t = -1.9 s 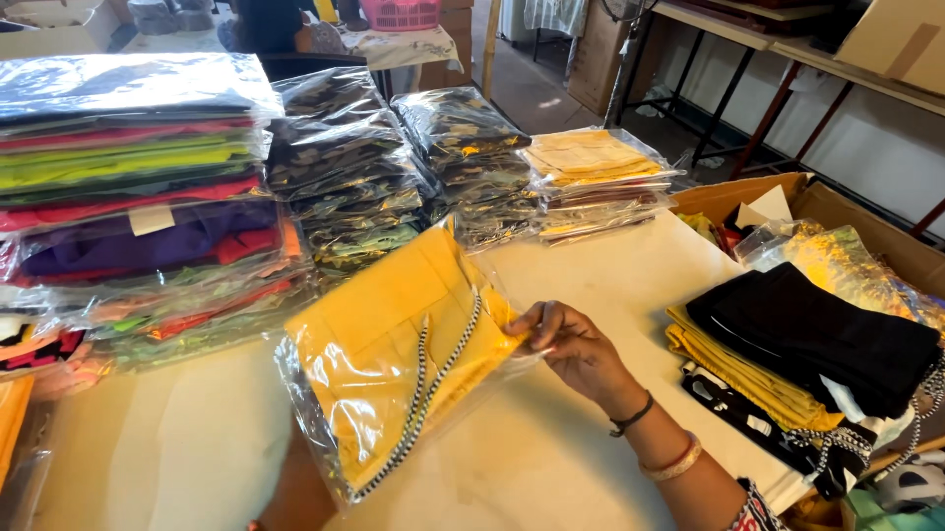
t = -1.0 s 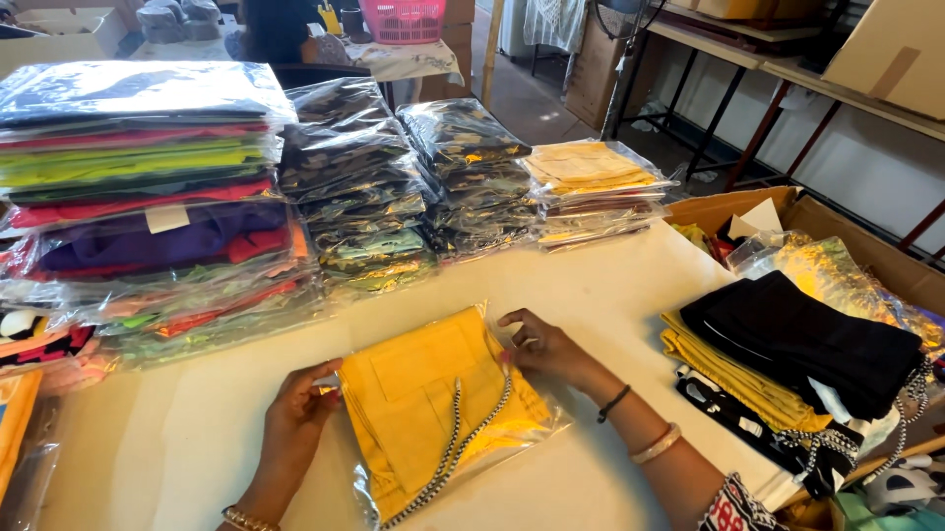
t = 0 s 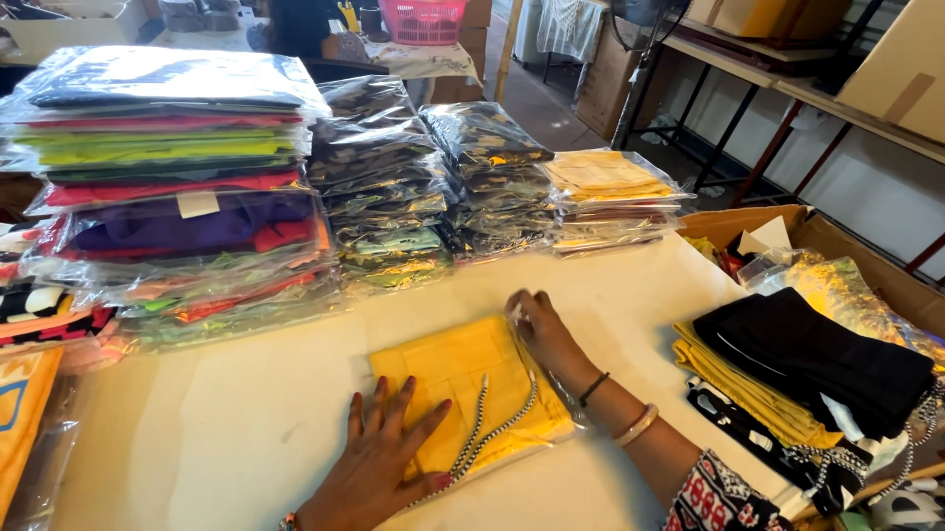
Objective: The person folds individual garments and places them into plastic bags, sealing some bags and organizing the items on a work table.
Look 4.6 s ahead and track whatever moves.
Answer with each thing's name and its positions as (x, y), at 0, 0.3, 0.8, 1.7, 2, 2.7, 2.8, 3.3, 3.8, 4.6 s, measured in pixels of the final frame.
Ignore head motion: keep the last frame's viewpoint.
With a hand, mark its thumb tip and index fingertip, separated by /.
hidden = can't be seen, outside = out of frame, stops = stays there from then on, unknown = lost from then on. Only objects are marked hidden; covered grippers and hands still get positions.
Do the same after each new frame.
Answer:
left hand: (449, 478)/(451, 402) (447, 482)/(442, 400) (441, 478)/(433, 392) (428, 452)/(409, 386) (417, 436)/(408, 384) (472, 395)/(447, 339) (468, 393)/(443, 340) (446, 389)/(416, 345) (439, 385)/(401, 339) (508, 490)/(521, 412)
right hand: (519, 325)/(511, 311) (504, 333)/(492, 312) (465, 371)/(469, 323) (462, 406)/(442, 351) (462, 407)/(443, 353) (467, 415)/(451, 356) (466, 418)/(449, 359) (469, 417)/(460, 346) (489, 399)/(482, 329) (502, 364)/(513, 310)

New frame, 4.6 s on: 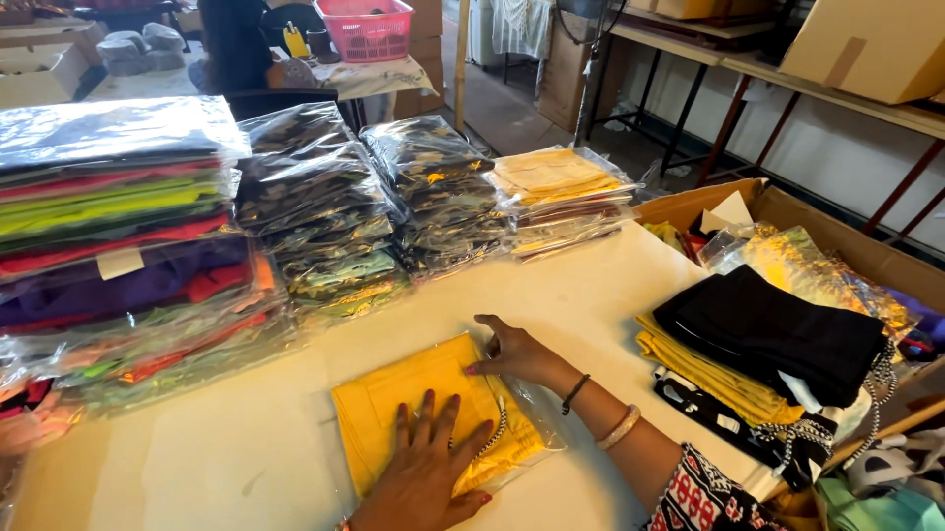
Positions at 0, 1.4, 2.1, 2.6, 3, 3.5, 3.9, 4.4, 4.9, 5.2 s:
bagged yellow garment with striped drawstring: (440, 420) (451, 370) (502, 300) (636, 103) (541, 167) (545, 190) (539, 188) stops
left hand: (484, 504)/(490, 422) (389, 389)/(378, 370) (385, 396)/(368, 370) (402, 415)/(397, 394) (400, 430)/(396, 409) (403, 435)/(398, 410) (408, 437)/(407, 413) stops
right hand: (470, 375)/(477, 318) (512, 319)/(517, 252) (563, 273)/(560, 266) (701, 89)/(703, 75) (589, 146)/(593, 144) (589, 158)/(599, 132) (562, 236)/(540, 183) (551, 210)/(532, 186) (542, 168)/(534, 159) (566, 157)/(566, 152)

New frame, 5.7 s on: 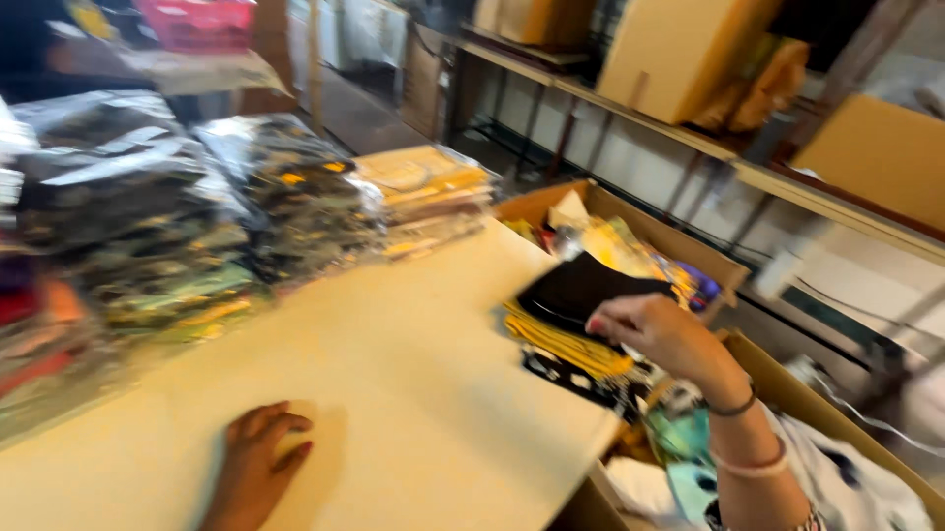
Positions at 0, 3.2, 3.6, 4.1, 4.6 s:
bunch of clear plastic bags: hidden outside (547, 444) (461, 474) (497, 450)
left hand: (303, 449)/(302, 427) (292, 456)/(308, 435) outside/(413, 465) (372, 455)/(370, 411) (419, 521)/(399, 408)
right hand: (596, 327)/(594, 330) (772, 490)/(724, 480) (598, 403)/(593, 367) (428, 463)/(411, 392) (494, 393)/(451, 397)

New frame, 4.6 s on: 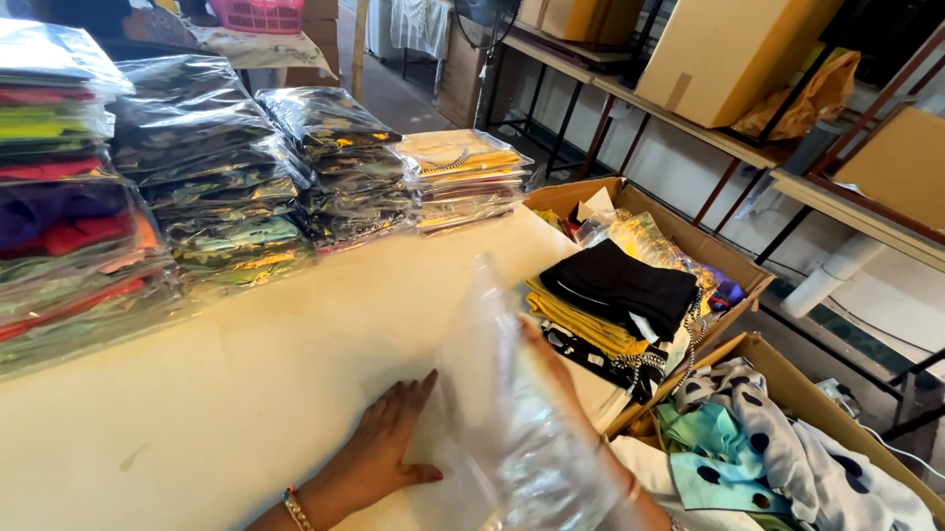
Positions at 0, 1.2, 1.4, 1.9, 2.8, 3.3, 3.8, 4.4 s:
bunch of clear plastic bags: (517, 420) (487, 418) (462, 430) (468, 420) (460, 402) (450, 410) (506, 325) (431, 368)
single clear plastic bag: hidden hidden hidden hidden hidden hidden (369, 415) (387, 430)
left hand: (438, 478)/(429, 374) (366, 419)/(359, 405) (362, 388)/(360, 358) (387, 426)/(398, 414) (349, 404)/(341, 388) (376, 378)/(363, 327) (382, 409)/(386, 384) (367, 392)/(367, 353)
right hand: (522, 365)/(480, 366) (479, 359)/(465, 345) (468, 377)/(447, 365) (496, 324)/(503, 305) (555, 296)/(545, 285) (463, 369)/(460, 354) (524, 311)/(518, 302) (465, 386)/(449, 377)

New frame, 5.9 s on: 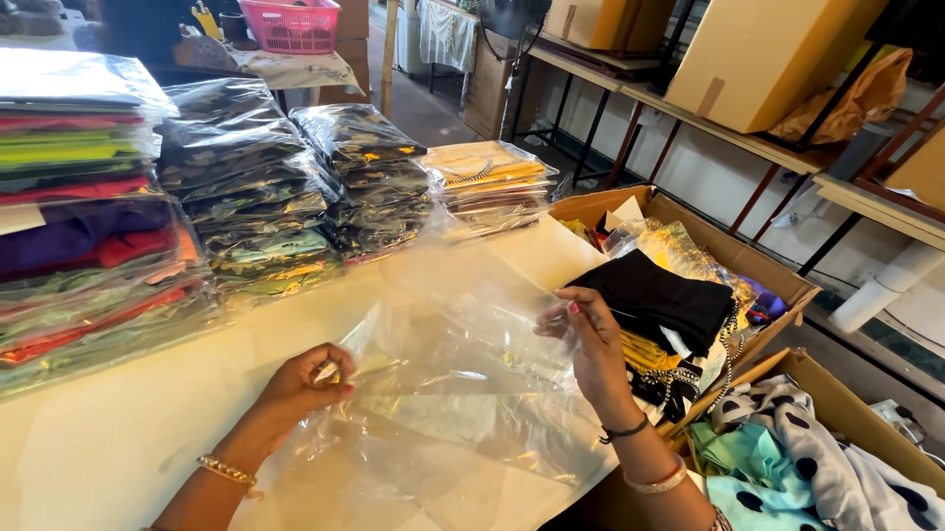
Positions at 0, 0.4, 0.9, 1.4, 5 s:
bunch of clear plastic bags: (480, 324) (456, 333) (491, 381) (472, 336) hidden
single clear plastic bag: (421, 442) (412, 452) (306, 302) (290, 289) (431, 393)
left hand: (347, 390)/(351, 371) (325, 379)/(344, 357) (228, 332)/(237, 316) (179, 330)/(180, 308) (352, 396)/(358, 370)
right hand: (573, 306)/(558, 295) (555, 308)/(552, 296) (513, 361)/(522, 305) (520, 318)/(520, 299) unknown

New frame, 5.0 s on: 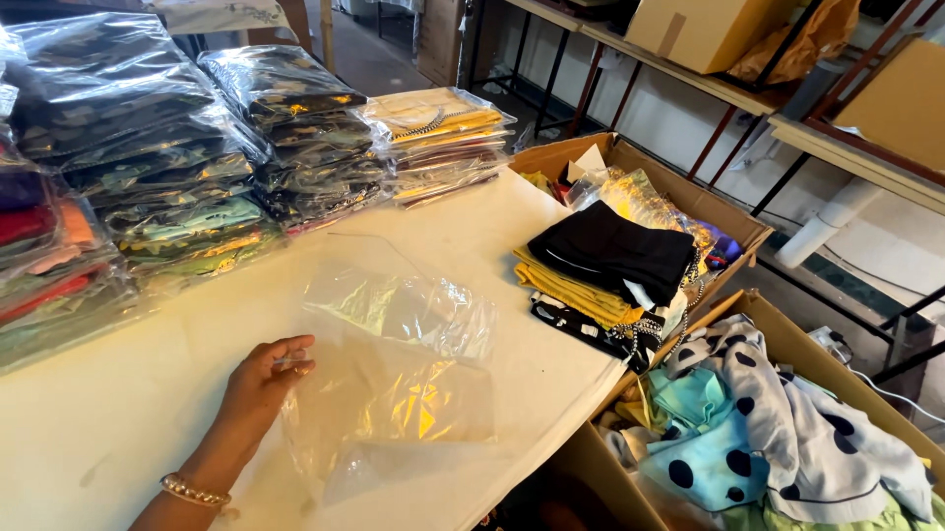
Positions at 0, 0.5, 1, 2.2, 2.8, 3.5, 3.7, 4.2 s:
single clear plastic bag: (391, 361) (412, 355) (401, 358) (321, 349) (323, 351) (365, 351) (358, 357) (349, 337)
left hand: (306, 371)/(311, 343) (321, 378)/(328, 333) (304, 373)/(333, 329) (182, 308)/(172, 330) (164, 314)/(151, 325) (367, 435)/(373, 363) (330, 448)/(349, 378) (284, 413)/(311, 366)

